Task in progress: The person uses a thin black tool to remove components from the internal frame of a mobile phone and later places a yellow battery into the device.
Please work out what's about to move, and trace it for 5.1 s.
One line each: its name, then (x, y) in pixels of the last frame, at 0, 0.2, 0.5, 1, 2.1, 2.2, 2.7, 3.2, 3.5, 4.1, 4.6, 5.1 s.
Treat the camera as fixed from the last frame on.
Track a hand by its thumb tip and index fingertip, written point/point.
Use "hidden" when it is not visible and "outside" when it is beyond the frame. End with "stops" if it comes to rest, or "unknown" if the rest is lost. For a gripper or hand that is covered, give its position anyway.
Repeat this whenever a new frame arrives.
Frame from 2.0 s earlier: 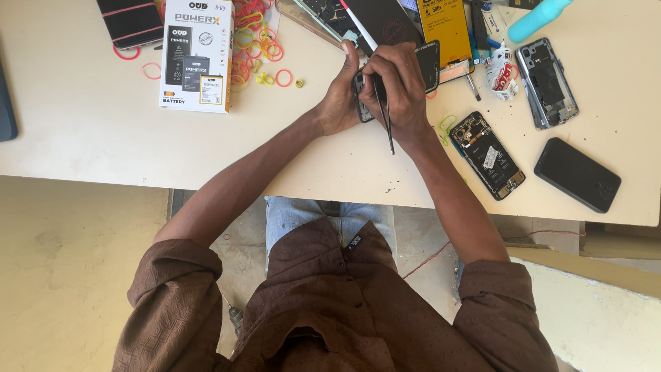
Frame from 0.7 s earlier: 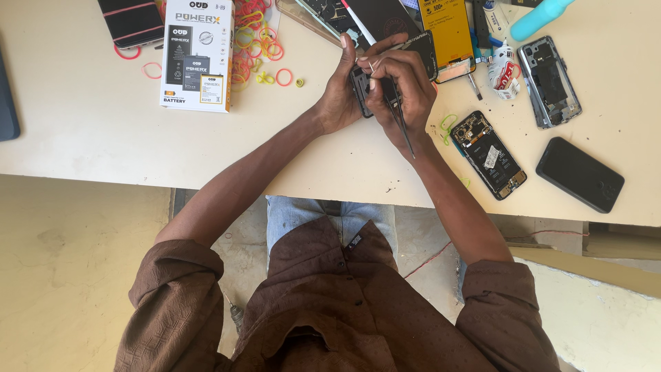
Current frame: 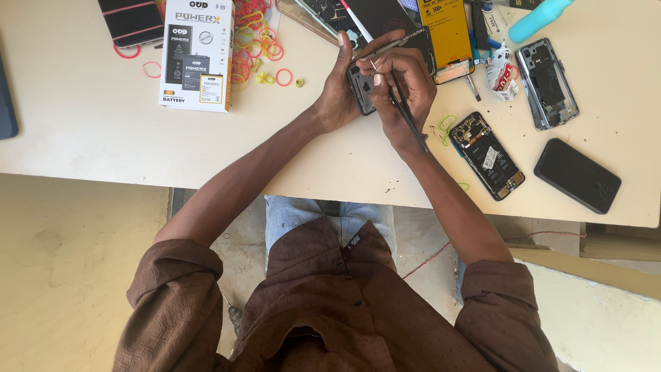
black phone frame: (393, 70) (393, 69) (390, 64) (386, 61) (386, 55) (388, 56) (395, 66) (396, 68) (396, 71) (393, 79) (394, 76) (392, 71)
thin black tweezers: (404, 112) (407, 112) (407, 112) (401, 119) (435, 118) (433, 117) (385, 107) (382, 101) (384, 102) (389, 97) (381, 104) (374, 102)
left hand: (336, 35)/(400, 36) (335, 36)/(397, 34) (330, 34)/(389, 32) (328, 27)/(393, 23) (306, 12)/(393, 18) (307, 14)/(397, 19) (323, 20)/(404, 30) (334, 24)/(407, 32) (338, 25)/(409, 34) (344, 28)/(405, 46) (364, 44)/(407, 42) (359, 45)/(401, 37)
right hand: (375, 74)/(378, 67) (377, 74)/(380, 68) (379, 77)/(381, 73) (372, 86)/(375, 80) (420, 76)/(413, 79) (426, 90)/(419, 78) (359, 89)/(363, 83) (356, 84)/(363, 82) (356, 83)/(364, 82) (356, 84)/(366, 84) (355, 79)/(363, 84) (352, 85)/(357, 86)

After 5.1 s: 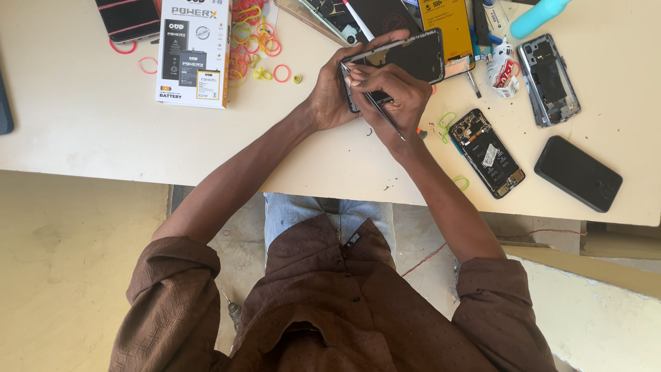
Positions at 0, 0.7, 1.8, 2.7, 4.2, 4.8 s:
black phone frame: (393, 70) (391, 53) (388, 45) (392, 40) (397, 45) (397, 47)
thin black tweezers: (374, 102) (371, 105) (391, 102) (395, 90) (386, 93) (387, 95)
left hand: (360, 44)/(402, 35) (351, 46)/(380, 27) (352, 35)/(367, 59) (344, 47)/(375, 46) (344, 45)/(364, 59) (347, 45)/(367, 59)
right hand: (352, 85)/(357, 85) (353, 83)/(358, 82) (367, 76)/(374, 79) (375, 62)/(381, 66) (362, 77)/(368, 72) (363, 77)/(371, 77)

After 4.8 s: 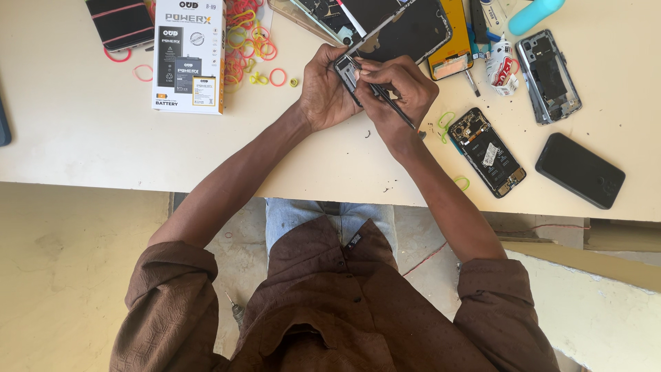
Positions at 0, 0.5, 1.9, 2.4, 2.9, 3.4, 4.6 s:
black phone frame: (393, 46) (391, 44) (374, 34) (380, 37) (381, 38) (392, 43) (394, 45)
thin black tweezers: (383, 95) (378, 99) (355, 110) (359, 109) (364, 109) (378, 98) (381, 93)
left hand: (342, 46)/(363, 60) (341, 46)/(357, 60) (339, 45)/(383, 46) (335, 42)/(364, 63) (332, 42)/(361, 57) (335, 43)/(360, 53) (340, 45)/(355, 62)
right hand: (359, 78)/(367, 77) (357, 78)/(364, 81) (347, 78)/(351, 89) (349, 78)/(353, 86) (353, 81)/(356, 87) (356, 72)/(363, 72) (359, 79)/(363, 78)

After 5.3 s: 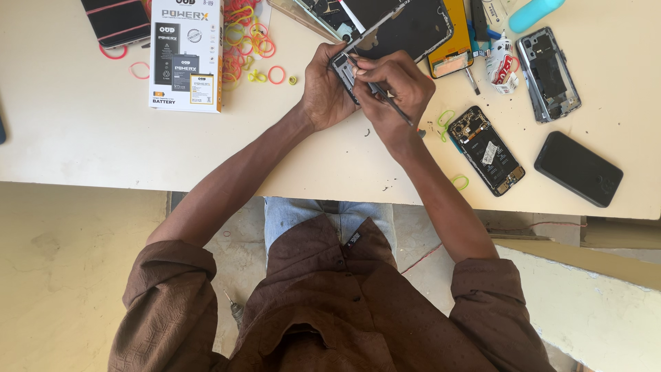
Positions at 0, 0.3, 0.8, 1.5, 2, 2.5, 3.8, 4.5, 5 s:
black phone frame: (391, 42) (390, 42) (387, 36) (377, 33) (375, 33) (374, 31) (394, 42) (394, 39) (388, 37)
thin black tweezers: (381, 92) (375, 96) (372, 97) (361, 100) (359, 100) (358, 100) (384, 91) (369, 101) (366, 103)
left hand: (339, 42)/(357, 61) (338, 41)/(353, 60) (338, 39)/(359, 57) (335, 39)/(360, 60) (334, 37)/(376, 51) (332, 41)/(373, 52) (339, 40)/(360, 57) (340, 41)/(360, 61) (339, 41)/(367, 65)
right hand: (356, 72)/(364, 74) (354, 77)/(361, 81) (353, 79)/(358, 76) (347, 73)/(351, 78) (346, 69)/(349, 77) (349, 66)/(353, 74) (359, 72)/(370, 75) (353, 75)/(356, 80) (355, 70)/(357, 82)

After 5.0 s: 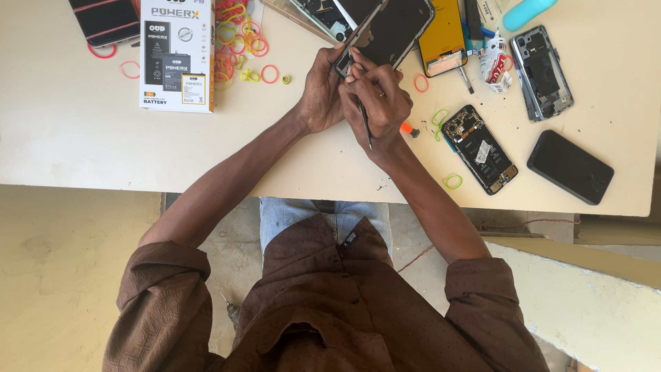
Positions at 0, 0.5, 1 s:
thin black tweezers: (362, 104) (366, 102) (376, 98)

